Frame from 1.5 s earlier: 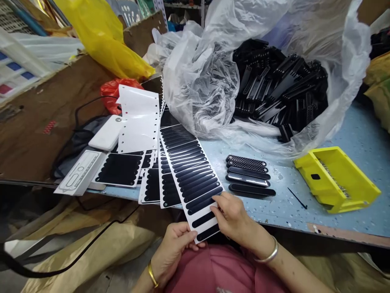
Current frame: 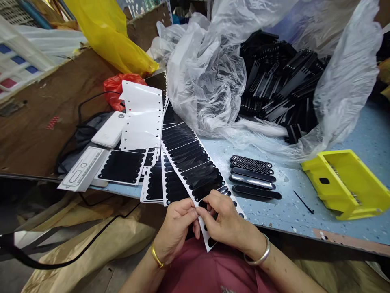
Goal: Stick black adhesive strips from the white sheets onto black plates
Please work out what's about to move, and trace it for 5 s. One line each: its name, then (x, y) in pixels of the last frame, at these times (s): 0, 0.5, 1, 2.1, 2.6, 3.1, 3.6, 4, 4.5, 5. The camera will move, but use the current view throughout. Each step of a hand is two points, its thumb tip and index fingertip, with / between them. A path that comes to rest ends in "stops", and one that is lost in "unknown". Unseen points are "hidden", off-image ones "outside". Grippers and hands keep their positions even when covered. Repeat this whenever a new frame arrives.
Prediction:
white sheet of black adhesive strips: (199, 179) (198, 176) (190, 177) (199, 175) stops
black adhesive strip: hidden (212, 197) (264, 188) (263, 158) (267, 161) (267, 162) (264, 163) (266, 162) (254, 165) (252, 166)
left hand: (204, 207)/(206, 213) (199, 202)/(200, 208) (179, 198)/(177, 203) (250, 147)/(244, 153) (257, 157)/(251, 163) (259, 159)/(250, 164) (255, 158)/(246, 163) (235, 150)/(232, 155) (233, 161)/(235, 161) (232, 162)/(235, 160)
right hand: (202, 208)/(203, 212) (211, 197)/(211, 208) (295, 193)/(293, 189) (294, 162)/(292, 161) (299, 159)/(290, 161) (301, 158)/(290, 158) (294, 163)/(293, 171) (290, 163)/(293, 173) (282, 164)/(284, 173) (277, 164)/(279, 173)

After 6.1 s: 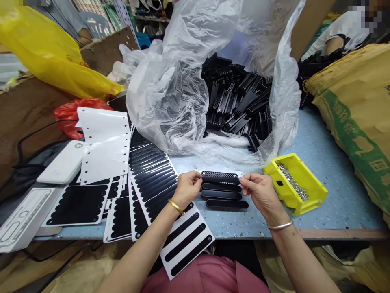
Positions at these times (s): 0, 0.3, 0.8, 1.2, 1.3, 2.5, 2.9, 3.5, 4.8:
black adhesive strip: (220, 181) (220, 180) (220, 180) (220, 181) (220, 181) (220, 180) (219, 180) (219, 180) (214, 186)
patterned black plate: (220, 181) (220, 181) (220, 181) (220, 181) (220, 181) (220, 181) (219, 181) (219, 181) (214, 187)
left hand: (203, 181)/(204, 179) (202, 181)/(204, 179) (202, 181)/(204, 179) (202, 181)/(205, 179) (202, 180)/(205, 179) (205, 175)/(203, 180) (205, 175)/(203, 180) (204, 175)/(202, 180) (160, 251)/(164, 261)
right hand: (238, 179)/(242, 185) (237, 179)/(242, 185) (238, 179)/(242, 185) (237, 179)/(242, 186) (237, 179)/(242, 185) (238, 178)/(240, 185) (238, 180)/(240, 186) (237, 180)/(244, 187) (222, 181)/(221, 183)

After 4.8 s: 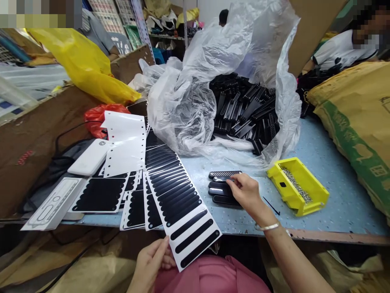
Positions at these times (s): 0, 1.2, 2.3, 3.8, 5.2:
white sheet of black adhesive strips: (177, 198) (171, 205) (175, 201) (179, 195) (179, 195)
black adhesive strip: (183, 210) (179, 219) (185, 214) (251, 158) (225, 160)
left hand: (172, 238)/(174, 250) (175, 238)/(178, 223) (168, 223)/(167, 230) (203, 175)/(205, 170) (213, 155)/(210, 159)
right hand: (229, 180)/(227, 182) (195, 212)/(192, 209) (170, 226)/(175, 229) (263, 168)/(263, 164) (251, 164)/(249, 166)

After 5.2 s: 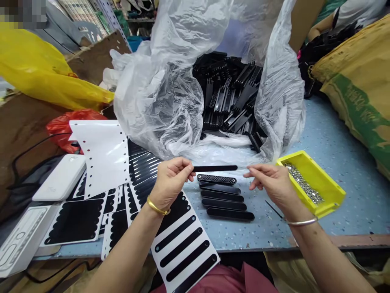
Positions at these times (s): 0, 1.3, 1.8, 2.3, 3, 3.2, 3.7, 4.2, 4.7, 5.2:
black adhesive strip: (215, 168) (215, 178) stops
left hand: (198, 166)/(196, 170) (200, 173)/(196, 178) (195, 173)/(198, 172) (196, 176)/(200, 176) (197, 174)/(200, 175) (197, 175)/(201, 175) (199, 174)/(200, 176) (201, 175)/(201, 176) stops
right hand: (248, 170)/(247, 170) (232, 179)/(237, 181) (235, 180)/(240, 181) (230, 180)/(235, 182) (229, 180)/(235, 182) (230, 180)/(236, 182) stops

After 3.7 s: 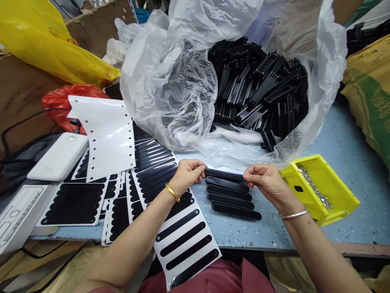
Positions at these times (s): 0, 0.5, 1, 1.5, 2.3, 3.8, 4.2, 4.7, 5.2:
right hand: (242, 176)/(248, 179) (243, 177)/(247, 180) (244, 177)/(248, 179) (243, 176)/(245, 178) (243, 175)/(243, 179) (246, 175)/(244, 180) (248, 176)/(243, 184) (243, 174)/(245, 177) (249, 169)/(246, 175)

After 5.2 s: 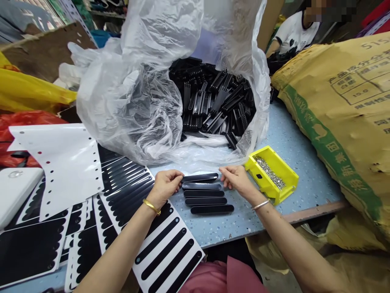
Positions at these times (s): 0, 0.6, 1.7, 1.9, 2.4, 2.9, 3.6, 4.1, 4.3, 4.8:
black adhesive strip: (200, 177) (203, 177) (197, 176) (201, 178) (193, 178) (204, 180) (208, 181) (209, 179) (206, 177) (206, 177)
patterned black plate: (200, 178) (203, 178) (197, 177) (201, 179) (193, 179) (204, 181) (208, 181) (209, 179) (206, 177) (206, 177)
left hand: (183, 176)/(184, 177) (206, 197)/(208, 180) (189, 178)/(192, 176) (188, 180)/(193, 177) (187, 180)/(192, 178) (185, 180)/(189, 178) (192, 204)/(186, 173) (190, 214)/(196, 171) (184, 216)/(189, 170) (183, 212)/(187, 169)
right hand: (218, 169)/(218, 175) (216, 175)/(213, 180) (202, 175)/(208, 172) (205, 177)/(208, 175) (191, 176)/(194, 178) (225, 176)/(221, 180) (230, 193)/(230, 178) (219, 208)/(222, 173) (225, 205)/(228, 169) (223, 207)/(227, 169)

